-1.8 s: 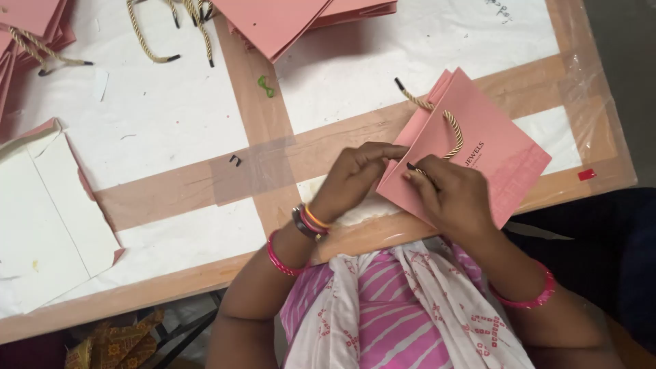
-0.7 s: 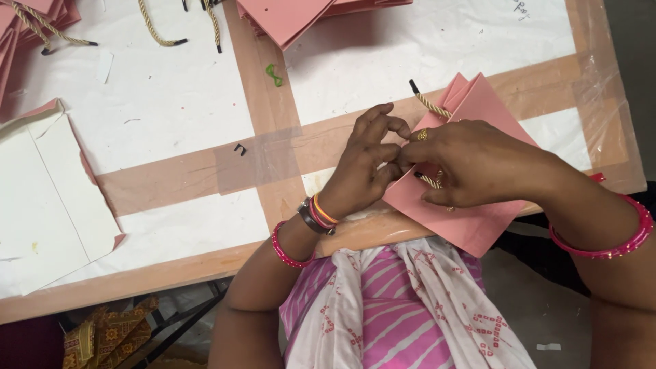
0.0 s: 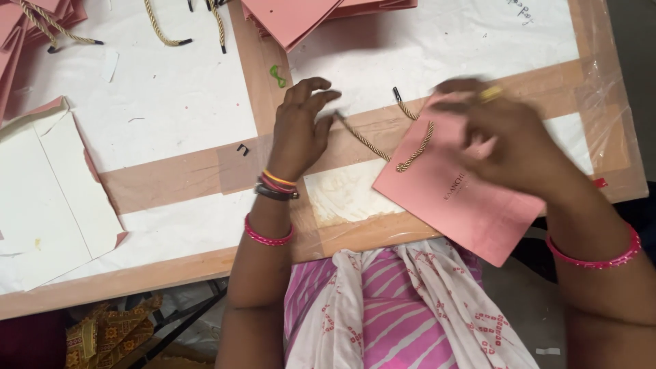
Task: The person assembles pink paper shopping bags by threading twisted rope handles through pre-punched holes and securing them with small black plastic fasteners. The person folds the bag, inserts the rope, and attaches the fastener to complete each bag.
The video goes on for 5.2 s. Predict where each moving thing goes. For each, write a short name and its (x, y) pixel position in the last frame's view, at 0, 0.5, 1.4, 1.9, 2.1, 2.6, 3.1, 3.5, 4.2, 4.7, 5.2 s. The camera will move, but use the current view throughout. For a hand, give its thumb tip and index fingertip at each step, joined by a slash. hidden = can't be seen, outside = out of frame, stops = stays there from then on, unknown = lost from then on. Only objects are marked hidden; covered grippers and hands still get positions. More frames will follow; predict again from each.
pink paper bag: (458, 179) (456, 183) (473, 145) (460, 169) (441, 173) (439, 175) (441, 175) (447, 174) (445, 164) (428, 134) (411, 130)
gold twisted rope handle: (418, 151) (413, 157) (430, 148) (426, 153) (405, 156) (399, 141) (394, 151) (383, 148) (405, 118) (350, 53) (348, 64)
left hand: (331, 118)/(338, 96) (410, 117)/(408, 111) (403, 109)/(396, 102) (398, 112)/(394, 102) (388, 109)/(390, 101) (355, 107)/(363, 98) (373, 133)/(374, 125) (359, 136)/(358, 133) (415, 126)/(398, 94) (330, 131)/(354, 121) (212, 28)/(200, 20)
right hand: (449, 154)/(435, 113) (421, 135)/(420, 120) (429, 136)/(428, 121) (433, 131)/(417, 106) (424, 128)/(414, 120) (418, 120)/(408, 110) (402, 169)/(383, 146) (408, 171)/(390, 153) (478, 190)/(543, 151) (485, 233)/(506, 218) (400, 198)/(427, 148)

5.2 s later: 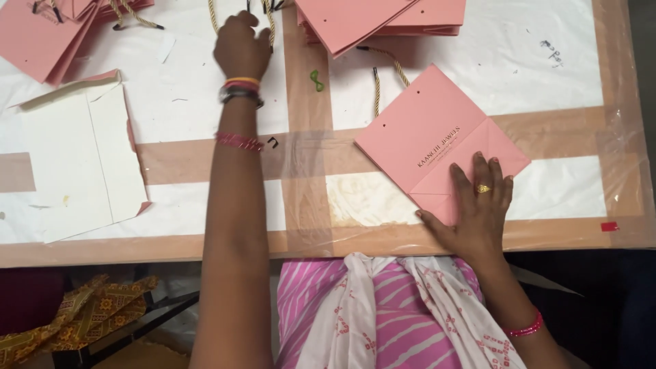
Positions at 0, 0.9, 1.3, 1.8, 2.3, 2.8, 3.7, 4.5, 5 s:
pink paper bag: (441, 149) (455, 138) (455, 138) (455, 138) (455, 138) (455, 138) (498, 144) (495, 142) (505, 144)
gold twisted rope handle: (270, 23) (452, 258) (501, 235) (530, 224) (526, 222) (494, 236) (506, 200) (521, 201) (505, 206)
left hand: (265, 28)/(256, 19) (456, 249)/(451, 237) (475, 235)/(475, 226) (490, 208)/(497, 208) (487, 203)/(497, 202) (476, 179)/(484, 175) (453, 141)/(463, 116) (472, 193)/(508, 157) (472, 198)/(507, 153)
right hand: (420, 212)/(454, 168) (460, 249)/(450, 226) (478, 237)/(475, 225) (500, 217)/(508, 205) (507, 207)/(510, 199) (499, 198)/(497, 195) (490, 158)/(495, 160) (503, 180)/(505, 187) (509, 191)/(486, 192)

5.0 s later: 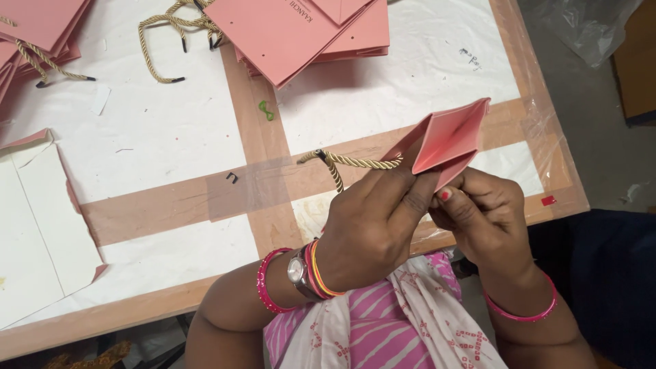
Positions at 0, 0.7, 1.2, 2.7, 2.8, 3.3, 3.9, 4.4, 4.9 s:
pink paper bag: (436, 154) (429, 153) (431, 164) (425, 193) (426, 190) (420, 162) (406, 149) (424, 153) (437, 173)
gold twisted rope handle: (441, 208) (437, 224) (439, 210) (413, 170) (408, 164) (409, 120) (426, 132) (477, 130) (462, 145)
left hand: (416, 206)/(434, 161) (420, 201)/(433, 158) (409, 186)/(431, 162) (364, 153)/(368, 148) (360, 145)/(356, 136) (409, 200)/(389, 172) (380, 165)/(373, 150) (398, 201)/(392, 167) (402, 187)/(399, 172)
right hand: (447, 194)/(430, 198) (437, 178)/(432, 177) (428, 180)/(436, 174) (441, 209)/(444, 192) (445, 208)/(440, 185) (426, 154)/(427, 135) (426, 193)/(429, 185) (467, 209)/(477, 190) (441, 201)/(445, 195)

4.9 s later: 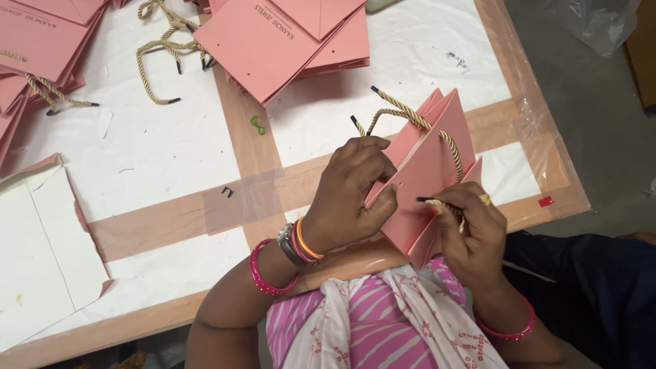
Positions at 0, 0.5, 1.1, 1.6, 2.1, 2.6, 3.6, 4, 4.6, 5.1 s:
pink paper bag: (425, 176) (437, 174) (450, 176) (454, 184) (446, 204) (442, 169) (438, 169) (408, 199) (414, 192) (429, 189)
gold twisted rope handle: (451, 147) (468, 150) (478, 158) (483, 163) (477, 174) (475, 153) (462, 145) (420, 155) (443, 158) (453, 164)
left hand: (391, 192)/(387, 178) (407, 225)/(416, 185) (420, 224)/(425, 204) (426, 232)/(436, 206) (407, 237)/(417, 222) (413, 219)/(425, 197) (395, 214)/(410, 176) (382, 209)/(388, 203) (404, 219)/(397, 212) (356, 171)/(357, 170)
right hand: (434, 204)/(437, 198) (427, 203)/(435, 200) (433, 226)/(433, 228) (437, 231)/(430, 240) (435, 231)/(433, 244) (427, 216)/(420, 227) (416, 200)/(415, 200) (404, 207)/(410, 194) (420, 234)/(407, 217) (421, 227)/(413, 211)

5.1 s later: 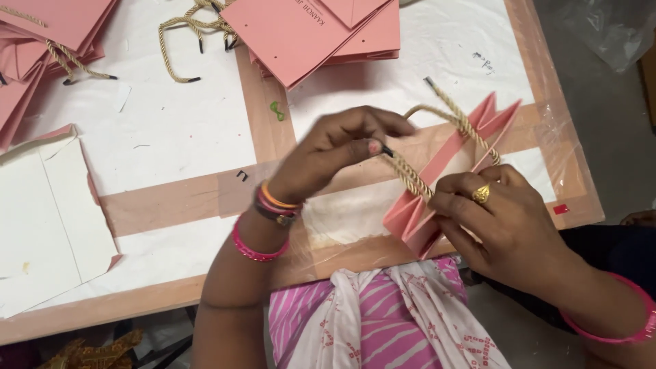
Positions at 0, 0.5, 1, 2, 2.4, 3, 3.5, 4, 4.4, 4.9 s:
pink paper bag: (451, 179) (439, 190) (421, 215) (400, 205) (387, 203) (399, 177) (397, 183) (420, 171) (441, 147) (449, 157)
gold twisted rope handle: (422, 109) (422, 109) (422, 109) (422, 109) (351, 139) (367, 102) (367, 102) (367, 102) (352, 102) (356, 134)
gold twisted rope handle: (482, 154) (444, 169) (374, 198) (385, 198) (380, 193) (368, 134) (368, 138) (385, 139) (381, 139) (377, 162)
left hand: (380, 154)/(380, 154) (347, 94)/(338, 68) (386, 155)/(384, 153) (371, 136)/(369, 131) (365, 119)/(357, 114) (356, 140)/(352, 108) (366, 157)/(356, 131) (387, 156)/(373, 138) (375, 125)/(355, 86) (389, 134)/(381, 95)
right hand: (439, 217)/(434, 200) (414, 221)/(398, 205) (415, 169)/(404, 156) (408, 179)/(390, 161) (406, 189)/(401, 169) (468, 191)/(480, 158) (443, 211)/(471, 173) (504, 184)/(498, 170) (486, 199)/(480, 183) (494, 196)/(486, 181)

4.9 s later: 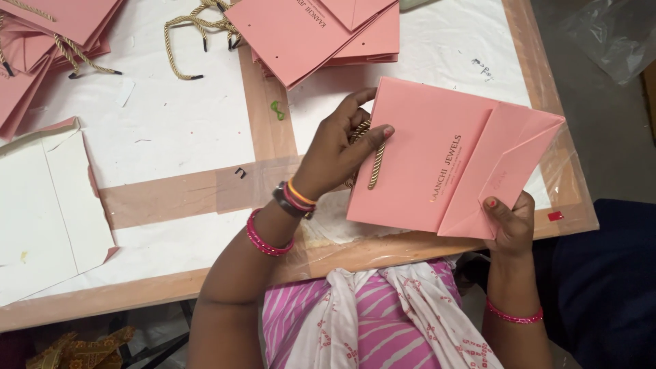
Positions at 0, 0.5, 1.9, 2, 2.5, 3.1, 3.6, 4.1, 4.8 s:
pink paper bag: (449, 159) (445, 147) (446, 146) (449, 144) (450, 142) (476, 139) (440, 136) (113, 65) (39, 14)
gold twisted rope handle: (359, 131) hidden (344, 132) (344, 132) (344, 132) (390, 108) (361, 105) hidden hidden
gold twisted rope handle: (377, 162) (377, 125) (381, 139) (381, 139) (381, 139) (412, 129) (380, 118) (43, 104) (9, 16)
pink paper bag: (302, 23) (302, 23) (302, 23) (302, 23) (302, 23) (302, 23) (302, 23) (302, 23) (291, 9)
left hand: (391, 134)/(383, 95) (383, 113)/(369, 91) (424, 176)/(433, 160) (423, 173)/(434, 156) (425, 174)/(432, 159) (417, 157)/(374, 98) (386, 137)/(380, 102) (51, 107)/(48, 88) (259, 66)/(271, 35)
right hand: (492, 199)/(485, 184) (470, 185)/(474, 172) (467, 175)/(496, 150) (472, 172)/(496, 154) (485, 172)/(501, 154) (514, 177)/(525, 151) (537, 182)/(504, 160) (464, 172)/(465, 157) (458, 175)/(461, 161)

